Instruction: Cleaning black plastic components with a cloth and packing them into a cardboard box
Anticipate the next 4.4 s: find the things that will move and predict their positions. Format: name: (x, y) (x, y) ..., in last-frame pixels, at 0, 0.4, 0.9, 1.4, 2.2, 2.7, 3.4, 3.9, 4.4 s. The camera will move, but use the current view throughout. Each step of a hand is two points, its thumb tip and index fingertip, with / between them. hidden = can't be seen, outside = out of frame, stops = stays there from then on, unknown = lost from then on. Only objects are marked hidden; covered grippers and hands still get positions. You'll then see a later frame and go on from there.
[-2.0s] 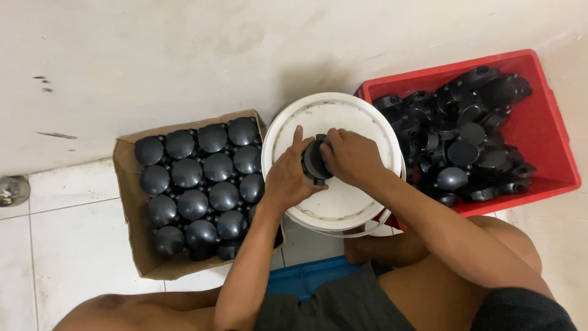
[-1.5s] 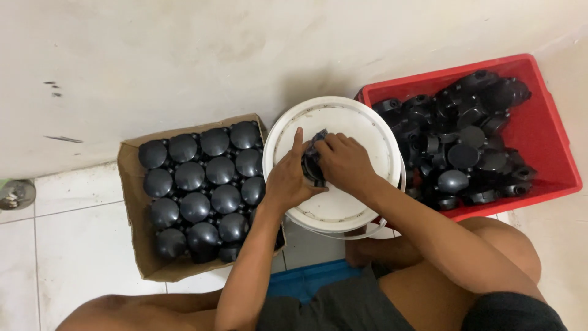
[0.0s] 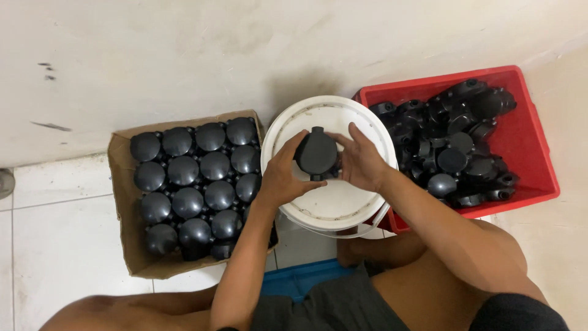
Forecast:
round black plastic junction box: (317, 154) (319, 155) (316, 153) (310, 151) (180, 236) (189, 259) (190, 260) (192, 260) (201, 263)
blue patterned cloth: (338, 164) (332, 145) (345, 151) (343, 150) (355, 159) stops
left hand: (327, 184)/(305, 131) (327, 187)/(306, 131) (326, 183)/(300, 128) (314, 168)/(306, 136) (167, 247)/(169, 231) (173, 265)/(177, 261) (173, 262)/(180, 258) (182, 261)/(184, 255) (188, 220)/(187, 228)
right hand: (352, 123)/(322, 135) (366, 110)/(331, 121) (346, 125)/(339, 129) (330, 157)/(323, 131) (195, 245)/(199, 223) (193, 265)/(192, 247) (199, 256)/(198, 254) (198, 255)/(196, 251) (202, 219)/(195, 217)

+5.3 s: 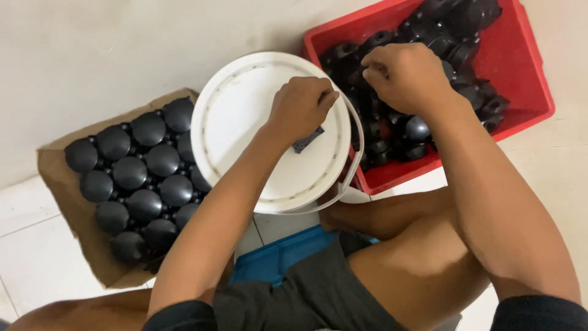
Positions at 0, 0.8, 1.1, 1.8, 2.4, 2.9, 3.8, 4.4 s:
blue patterned cloth: (308, 137) (308, 137) (308, 137) (308, 137) (308, 137) (308, 137) (302, 125) (265, 122)
round black plastic junction box: hidden hidden hidden (374, 82) (382, 82) (404, 59) (248, 133) (245, 143)
left hand: (332, 92)/(318, 107) (367, 66)/(350, 60) (375, 73)/(348, 63) (370, 85)/(348, 80) (375, 95)/(361, 79) (380, 79)/(385, 39) (228, 151)/(226, 133) (245, 162)/(225, 130)
right hand: (372, 71)/(366, 64) (385, 69)/(380, 62) (375, 76)/(378, 64) (375, 96)/(382, 79) (391, 100)/(400, 83) (404, 94)/(420, 86) (287, 114)/(293, 100) (254, 160)/(256, 153)

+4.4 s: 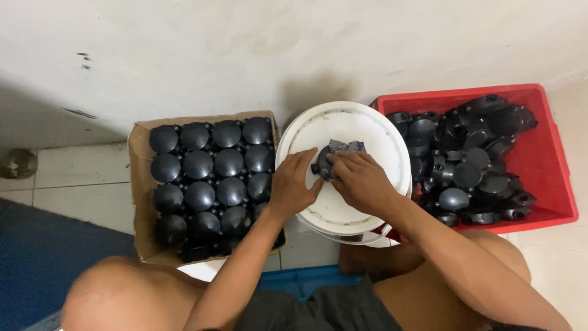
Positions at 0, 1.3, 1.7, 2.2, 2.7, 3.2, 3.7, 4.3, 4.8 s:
blue patterned cloth: (345, 152) (327, 162) (332, 164) (332, 164) (339, 151) (326, 153) (330, 166) (350, 164) (350, 182)
left hand: (321, 178)/(318, 148) (329, 190)/(314, 133) (328, 183)/(315, 133) (330, 185)/(314, 131) (331, 187)/(312, 132) (325, 183)/(305, 132) (325, 181)/(311, 132) (331, 186)/(320, 142) (331, 184)/(326, 147)
right hand: (330, 179)/(336, 174) (332, 164)/(329, 162) (329, 184)/(321, 181) (328, 182)/(329, 182) (343, 153)/(341, 149) (323, 171)/(314, 164) (325, 206)/(319, 182) (335, 195)/(349, 169) (346, 185)/(350, 196)

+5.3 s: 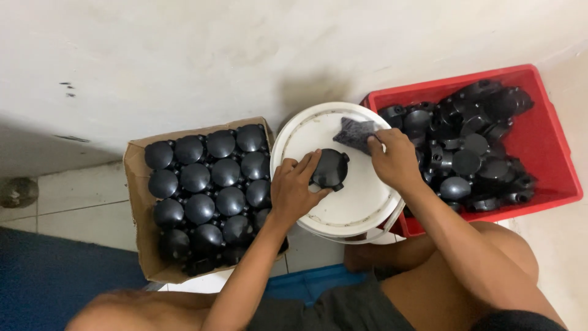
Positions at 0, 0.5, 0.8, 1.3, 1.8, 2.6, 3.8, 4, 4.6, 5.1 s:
blue patterned cloth: (356, 134) (352, 153) (355, 150) (317, 175) (317, 177) (349, 178) (351, 167) (353, 166) (342, 152) (344, 146)
left hand: (328, 189)/(320, 150) (329, 191)/(321, 151) (331, 190)/(323, 150) (330, 190)/(305, 138) (321, 190)/(305, 139) (339, 188)/(323, 153) (343, 186)/(312, 160) (339, 189)/(316, 156) (344, 190)/(320, 153) (340, 193)/(319, 149)
right hand: (372, 138)/(372, 143) (352, 160)/(343, 141) (346, 163)/(346, 146) (325, 188)/(316, 186) (326, 192)/(318, 191) (353, 175)/(351, 177) (350, 174)/(348, 154) (348, 173)/(345, 157) (347, 176)/(336, 155) (356, 157)/(347, 155)

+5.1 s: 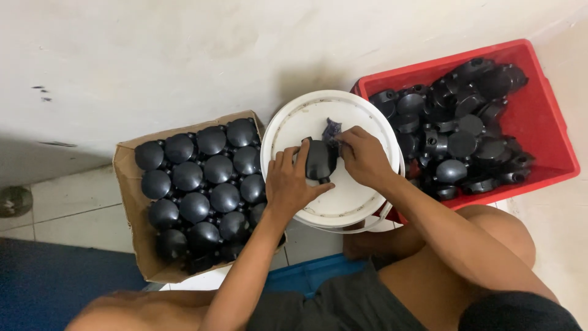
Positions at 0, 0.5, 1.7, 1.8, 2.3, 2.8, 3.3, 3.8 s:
blue patterned cloth: (333, 135) (325, 136) (350, 146) (353, 147) (352, 143) (334, 147) (345, 161) (343, 171)
left hand: (331, 183)/(307, 140) (333, 184)/(300, 138) (330, 173)/(300, 138) (331, 172)/(300, 137) (325, 176)/(309, 139) (331, 177)/(309, 140) (333, 172)/(302, 139) (331, 169)/(300, 136)
right hand: (346, 146)/(337, 143) (331, 147)/(325, 141) (360, 146)/(354, 140) (364, 143)/(356, 137) (364, 134)/(367, 126) (343, 157)/(334, 154) (353, 158)/(353, 166) (347, 167)/(339, 162)

